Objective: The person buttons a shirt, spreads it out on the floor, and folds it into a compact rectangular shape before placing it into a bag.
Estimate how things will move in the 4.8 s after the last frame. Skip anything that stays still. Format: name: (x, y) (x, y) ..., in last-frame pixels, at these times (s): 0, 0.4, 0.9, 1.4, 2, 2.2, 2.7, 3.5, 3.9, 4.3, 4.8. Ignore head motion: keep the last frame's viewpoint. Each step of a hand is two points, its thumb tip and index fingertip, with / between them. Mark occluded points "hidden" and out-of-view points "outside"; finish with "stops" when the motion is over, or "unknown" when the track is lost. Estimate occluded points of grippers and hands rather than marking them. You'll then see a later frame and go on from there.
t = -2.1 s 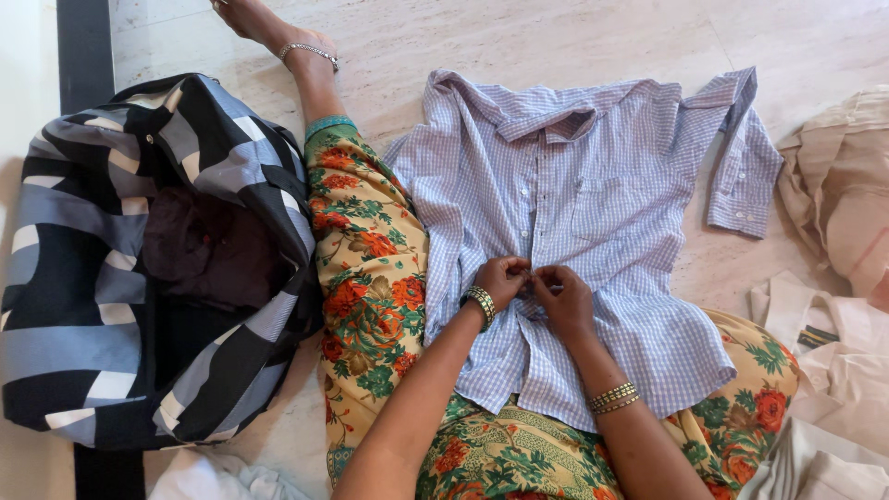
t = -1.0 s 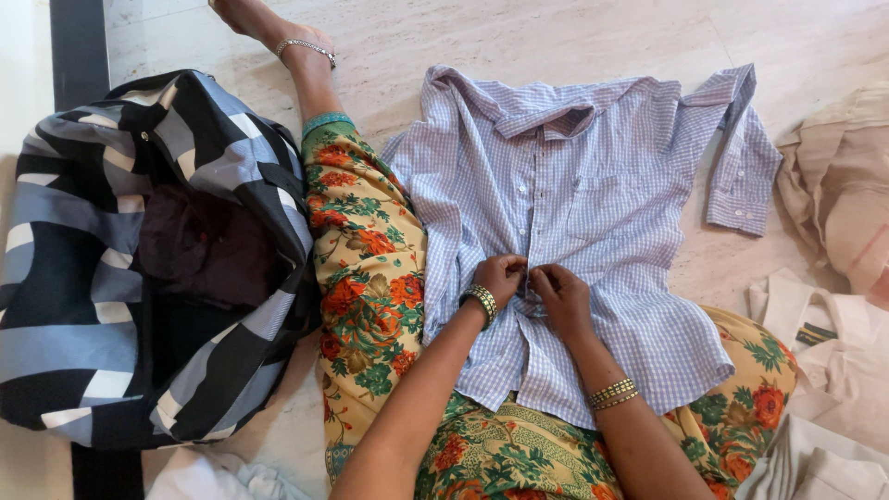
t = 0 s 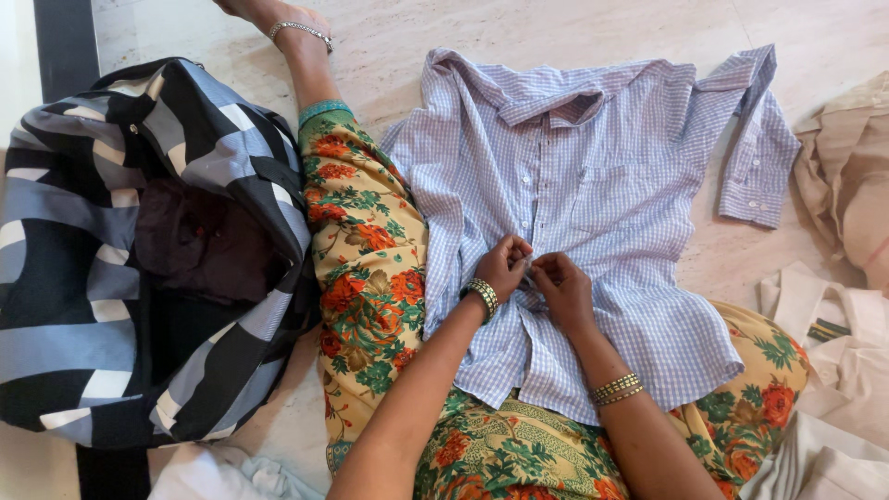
blue checked shirt: (567, 222) (565, 223) (566, 225) (569, 223) (564, 200) (567, 203) (567, 230) (581, 249) (574, 252) stops
left hand: (526, 261)/(526, 252) (527, 263)/(526, 257) (526, 271)/(521, 261) (520, 279)/(520, 280) (524, 227)/(522, 225) (525, 230)/(520, 230) (534, 261)/(533, 257) (542, 274)/(544, 270) (542, 275)/(543, 270) (537, 270)/(540, 264) (533, 268)/(532, 256)
right hand: (535, 270)/(539, 265) (534, 273)/(541, 268) (534, 279)/(540, 274) (529, 286)/(540, 289) (530, 235)/(547, 218) (544, 230)/(550, 228) (545, 257)/(551, 253) (560, 277)/(557, 275) (576, 271)/(560, 275) (546, 278)/(551, 272) (546, 274)/(546, 269)

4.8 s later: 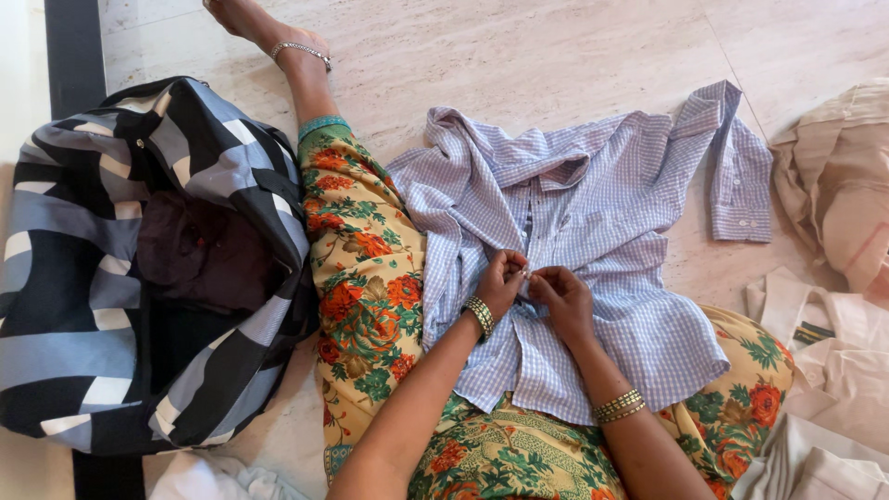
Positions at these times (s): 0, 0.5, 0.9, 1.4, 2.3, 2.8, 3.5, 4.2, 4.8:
left hand: (524, 272)/(523, 261) (518, 296)/(521, 287) (516, 262)/(516, 255) (527, 270)/(533, 266) (525, 265)/(531, 254) (529, 262)/(531, 251) (538, 291)/(537, 286) (523, 269)/(523, 263) (528, 266)/(530, 263)
right hand: (535, 277)/(535, 272) (523, 274)/(544, 253) (525, 269)/(548, 258) (558, 267)/(555, 259) (539, 274)/(538, 268) (529, 269)/(538, 266) (540, 261)/(550, 258) (547, 263)/(558, 253) (545, 266)/(549, 255)

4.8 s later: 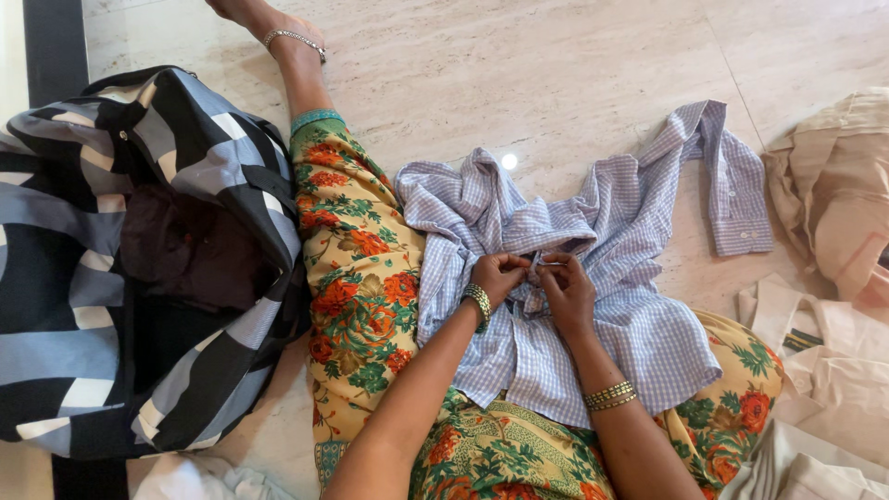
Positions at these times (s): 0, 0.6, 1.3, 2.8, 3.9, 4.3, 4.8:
blue checked shirt: (556, 271) (556, 271) (556, 271) (578, 297) (507, 248) (508, 252) (535, 277)
left hand: (526, 269)/(528, 266) (523, 265)/(526, 262) (528, 264)/(525, 258) (477, 228)/(477, 224) (330, 206)/(321, 179) (310, 231)/(272, 210) (320, 259)/(301, 232)
right hand: (544, 271)/(548, 260) (529, 272)/(538, 260) (534, 273)/(535, 264) (562, 478)/(554, 410) (513, 393)/(481, 329) (481, 405)/(466, 369) (760, 394)/(773, 387)

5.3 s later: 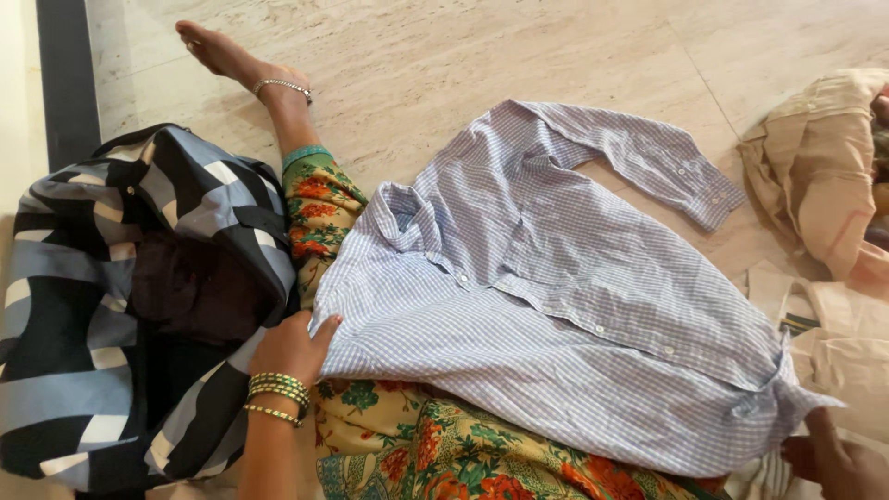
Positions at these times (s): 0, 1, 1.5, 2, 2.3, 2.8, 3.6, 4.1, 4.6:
blue checked shirt: (549, 299) (551, 387) (586, 124) (558, 119) (558, 126) (577, 110) (568, 145) (550, 138) (532, 148)
left hand: (337, 320)/(311, 334) (269, 128)/(244, 103) (436, 153)/(414, 121) (431, 241)/(401, 230) (437, 242)/(428, 243) (425, 159)/(440, 170) (438, 286)/(428, 278) (385, 159)/(377, 159) (371, 128)/(364, 130)

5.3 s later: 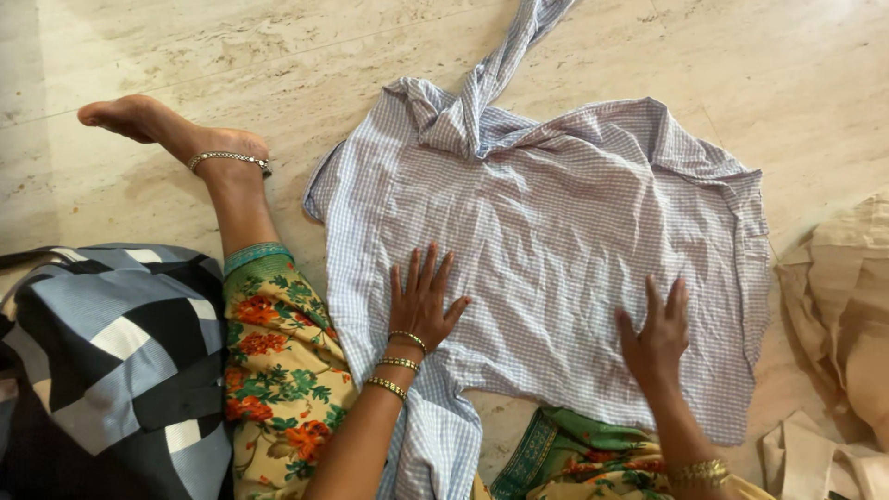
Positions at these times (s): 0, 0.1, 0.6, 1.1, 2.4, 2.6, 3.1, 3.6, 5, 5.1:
blue checked shirt: (542, 264) (544, 260) (561, 265) (560, 258) (572, 248) (579, 235) (569, 243) (554, 235) (572, 235) (576, 239)
crumpled beige garment: (840, 312) (840, 312) (840, 312) (840, 312) (840, 312) (840, 312) (840, 312) (840, 312) (856, 326) (886, 332)
left hand: (467, 296)/(446, 251) (468, 295)/(447, 251) (466, 289)/(450, 248) (461, 285)/(445, 244) (458, 211)/(438, 173) (457, 207)/(433, 167) (451, 208)/(424, 168) (448, 206)/(422, 167) (460, 252)/(445, 207) (459, 252)/(443, 207)
right hand: (616, 306)/(652, 275) (647, 254)/(674, 224) (704, 158)/(744, 134) (510, 149)/(499, 123) (553, 241)/(581, 205) (698, 242)/(740, 222) (494, 249)/(526, 213) (700, 300)/(746, 277) (771, 288)/(838, 280) (683, 279)/(739, 255)

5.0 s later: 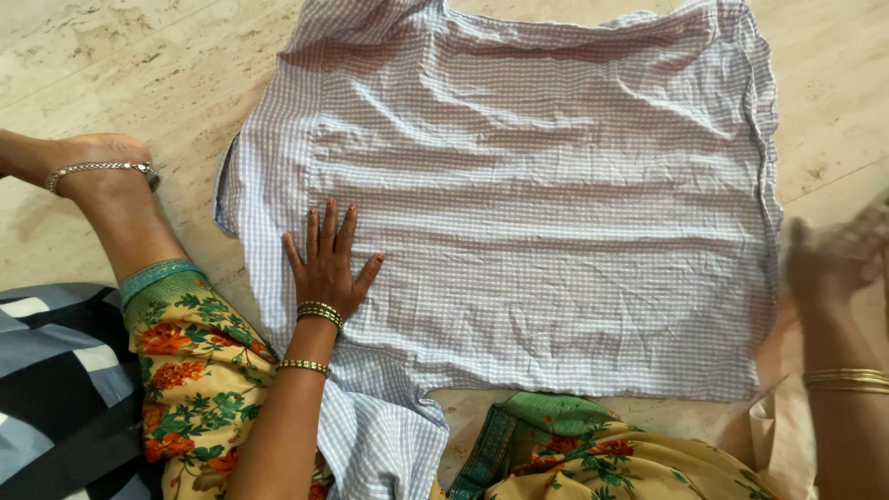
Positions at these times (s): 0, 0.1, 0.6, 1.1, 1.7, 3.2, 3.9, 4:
blue checked shirt: (507, 201) (513, 205) (507, 201) (512, 197) (514, 217) (534, 269) (518, 165) (507, 164)
crumpled beige garment: (868, 243) outside stops
left hand: (379, 254)/(349, 206) (378, 253)/(348, 205) (377, 255)/(343, 208) (396, 396)/(349, 339) (347, 488)/(371, 428) (244, 463)/(250, 433) (293, 222)/(256, 200) (282, 253)/(246, 231)
right hand: (759, 213)/(845, 189) (649, 223)/(713, 183) (644, 246)/(693, 201) (714, 327)/(780, 317) (721, 341)/(741, 352) (831, 345)/(817, 328) (806, 254)/(844, 237) (799, 268)/(828, 255)

